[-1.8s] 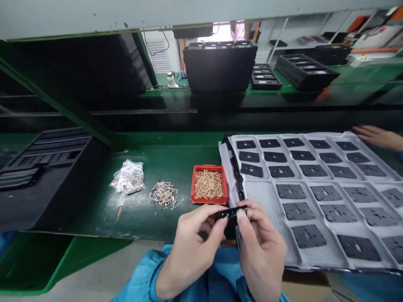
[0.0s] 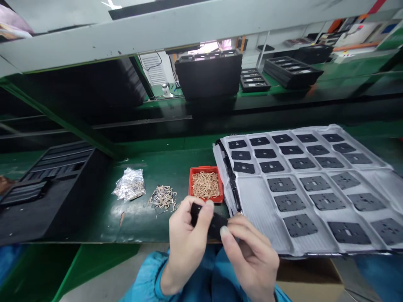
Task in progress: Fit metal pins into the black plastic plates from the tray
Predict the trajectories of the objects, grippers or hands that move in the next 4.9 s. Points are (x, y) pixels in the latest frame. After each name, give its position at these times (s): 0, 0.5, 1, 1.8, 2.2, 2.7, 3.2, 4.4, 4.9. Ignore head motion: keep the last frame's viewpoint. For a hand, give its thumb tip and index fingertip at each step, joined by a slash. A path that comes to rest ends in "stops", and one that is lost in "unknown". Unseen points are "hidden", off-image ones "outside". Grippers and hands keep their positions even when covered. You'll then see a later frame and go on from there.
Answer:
black plastic plate: (210, 221) (207, 227) (203, 247) (201, 275) (202, 276) (204, 268) (204, 280) (213, 297) (220, 287)
left hand: (210, 203)/(205, 216) (199, 215)/(208, 223) (198, 258)/(211, 252) (190, 298)/(201, 294) (191, 290)/(202, 290) (199, 287)/(210, 293) outside outside/(217, 288) outside/(237, 301)
right hand: (223, 230)/(221, 242) (225, 226)/(217, 223) (226, 239)/(216, 255) (224, 285)/(221, 292) (224, 280)/(222, 289) (230, 281)/(227, 281) (230, 292)/(232, 296) outside/(242, 293) (246, 276)/outside

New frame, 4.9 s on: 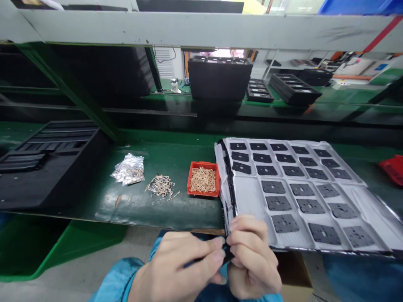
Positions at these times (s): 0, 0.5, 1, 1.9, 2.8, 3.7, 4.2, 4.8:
black plastic plate: (217, 254) (188, 126) hidden hidden hidden hidden hidden hidden
black plastic plate: (241, 168) (241, 168) (241, 168) (241, 168) (241, 168) (241, 168) (241, 168) (217, 188)
bent metal pin: hidden hidden hidden (190, 224) (185, 208) (192, 195) (206, 205) (238, 204)
left hand: (217, 270)/(232, 264) (197, 119)/(194, 116) (180, 200)/(177, 198) (185, 213)/(190, 211) (179, 217)/(189, 203) unknown
right hand: (241, 246)/(231, 268) (210, 212)/(210, 195) (187, 256)/(183, 243) (194, 225)/(191, 230) (186, 211)/(185, 219) (193, 191)/(190, 190) (212, 196)/(206, 210) (237, 204)/(233, 207)

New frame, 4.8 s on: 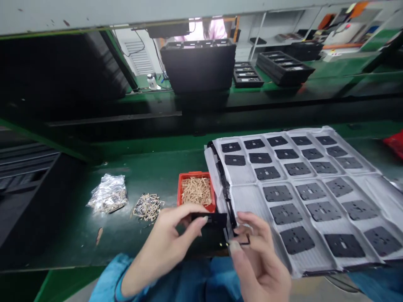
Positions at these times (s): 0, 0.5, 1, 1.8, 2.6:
black plastic plate: (209, 220) (200, 236) (200, 238) (205, 247) (188, 271)
bent metal pin: (239, 243) (204, 234) (206, 238) hidden hidden
left hand: (203, 214)/(210, 215) (194, 244)/(204, 229) (196, 247)/(206, 231) (184, 238)/(194, 253) (187, 249)/(184, 265)
right hand: (237, 243)/(233, 248) (206, 240)/(203, 243) (204, 239)/(201, 244) (220, 242)/(218, 239) (209, 271)/(204, 286)

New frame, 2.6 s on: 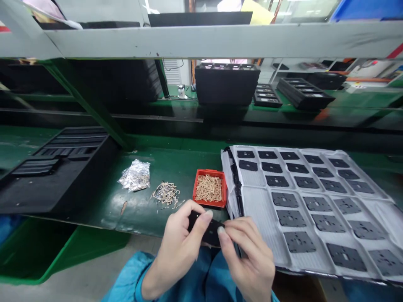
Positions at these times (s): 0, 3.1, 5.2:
left hand: (210, 211)/(205, 224) (175, 207)/(178, 211) (165, 175)/(167, 172)
right hand: (223, 233)/(220, 238) (216, 228)/(208, 229) (202, 194)/(200, 188)

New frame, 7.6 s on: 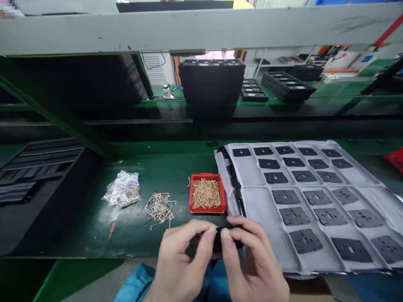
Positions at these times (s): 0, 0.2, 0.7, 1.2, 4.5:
black plastic plate: (217, 239) (218, 236) (214, 242) (210, 244) hidden
left hand: (213, 230)/(222, 239) (207, 223)/(211, 236) (217, 231)/(209, 230) (201, 228)/(207, 239) (144, 203)/(142, 200)
right hand: (227, 234)/(228, 234) (239, 234)/(248, 223) (234, 253)/(227, 268) (230, 242)/(229, 236) unknown

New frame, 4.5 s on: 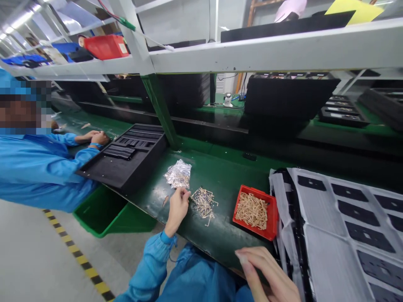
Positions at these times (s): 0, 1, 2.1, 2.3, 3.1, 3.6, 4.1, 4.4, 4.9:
bent metal pin: (190, 197) (207, 212) (231, 211) (245, 226) (278, 231) (273, 234) (277, 260) (276, 257) (297, 254)
left hand: (193, 190)/(191, 187) (208, 200)/(211, 201) (229, 199)/(227, 206) (242, 218)/(229, 223) (283, 222)/(276, 227) (276, 222)/(270, 236) (284, 245)/(275, 262) (293, 248)/(285, 264) (295, 258)/(294, 261)

